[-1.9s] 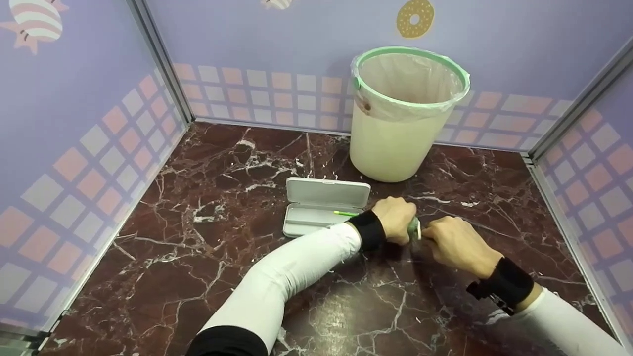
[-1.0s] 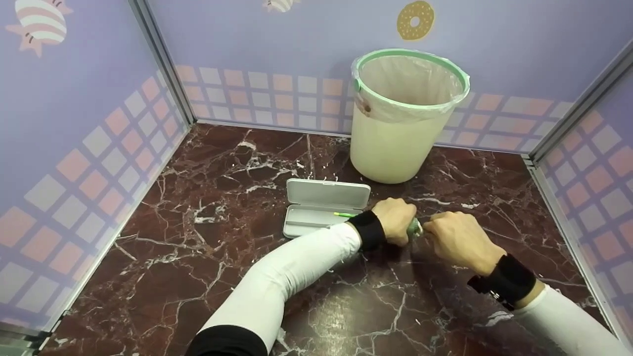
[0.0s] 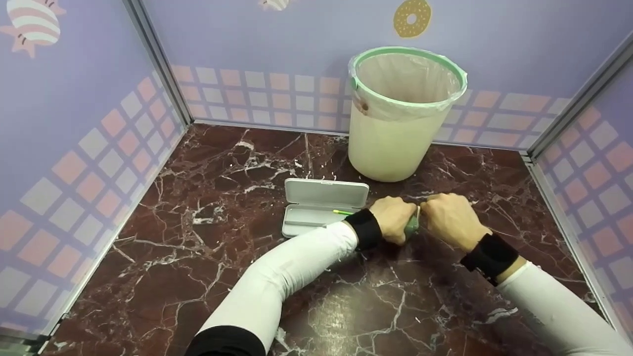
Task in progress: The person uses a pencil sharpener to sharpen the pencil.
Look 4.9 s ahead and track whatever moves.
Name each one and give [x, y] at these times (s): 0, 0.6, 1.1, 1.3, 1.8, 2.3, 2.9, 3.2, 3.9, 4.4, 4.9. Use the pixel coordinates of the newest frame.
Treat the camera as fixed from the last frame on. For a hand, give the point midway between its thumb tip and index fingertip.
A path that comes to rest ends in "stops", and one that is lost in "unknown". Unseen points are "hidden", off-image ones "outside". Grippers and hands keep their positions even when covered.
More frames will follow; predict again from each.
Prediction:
right hand: [427, 213] [423, 217] [424, 226] [424, 230] [420, 241] [424, 245] [428, 242] [431, 238] [430, 220] [425, 211] [423, 215]

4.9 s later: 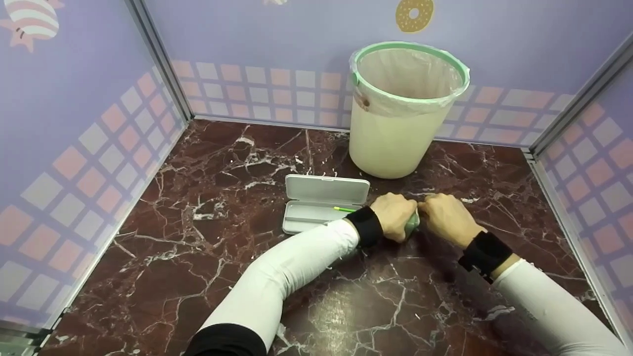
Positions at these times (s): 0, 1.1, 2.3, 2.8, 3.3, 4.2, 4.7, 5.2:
right hand: [423, 212] [422, 238] [429, 234] [433, 225] [428, 210] [425, 210] [426, 223] [421, 235]

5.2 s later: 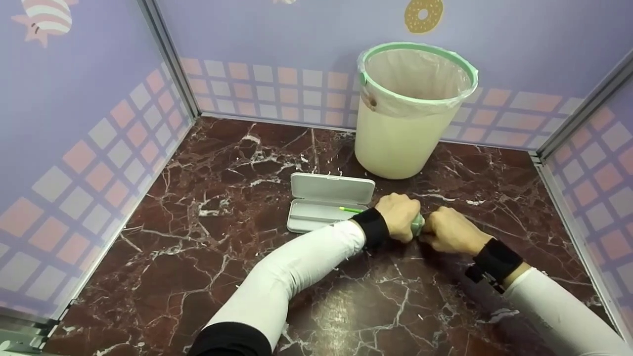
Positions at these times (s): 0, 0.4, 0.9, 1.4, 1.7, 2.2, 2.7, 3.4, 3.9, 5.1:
right hand: [425, 236] [425, 240] [435, 236] [440, 230] [438, 227] [437, 225] [433, 215] [429, 217] [431, 223] [428, 240]

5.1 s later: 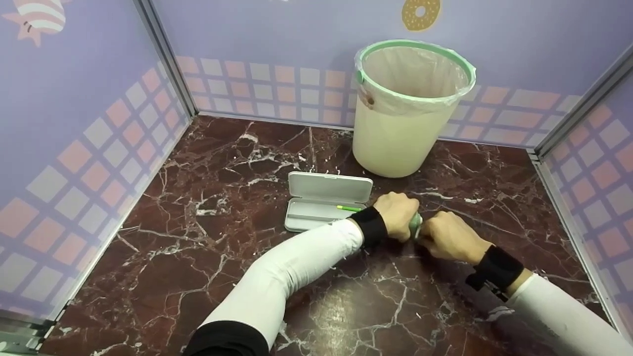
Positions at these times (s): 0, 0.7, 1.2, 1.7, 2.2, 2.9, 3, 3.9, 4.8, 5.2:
right hand: [426, 238] [434, 230] [431, 218] [426, 211] [428, 220] [421, 238] [422, 239] [434, 222] [426, 225] [423, 235]

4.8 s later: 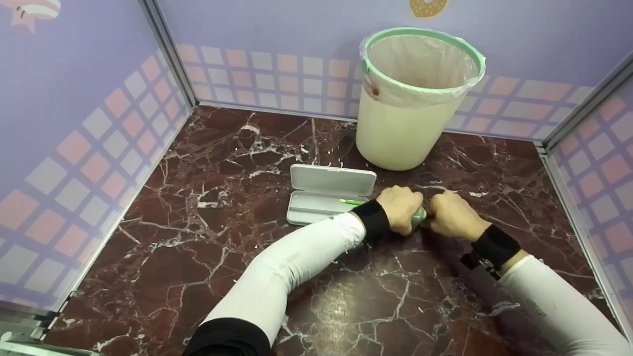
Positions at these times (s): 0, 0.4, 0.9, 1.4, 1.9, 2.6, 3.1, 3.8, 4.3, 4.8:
right hand: [430, 220] [427, 229] [428, 233] [436, 215] [432, 202] [426, 224] [429, 233] [429, 204] [428, 221] [422, 224]

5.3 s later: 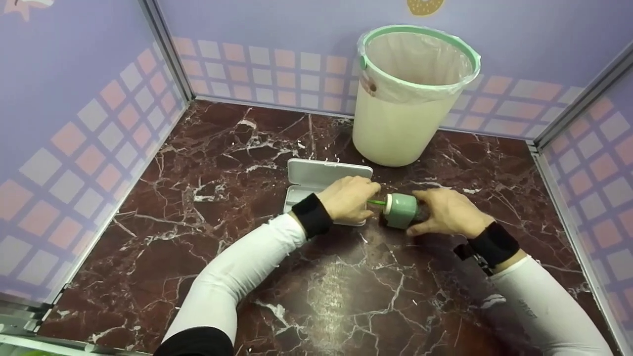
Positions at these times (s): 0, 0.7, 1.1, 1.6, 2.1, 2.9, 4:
left hand: [370, 199] [359, 200] [356, 199] [348, 199] stops
right hand: [404, 213] [382, 209] stops

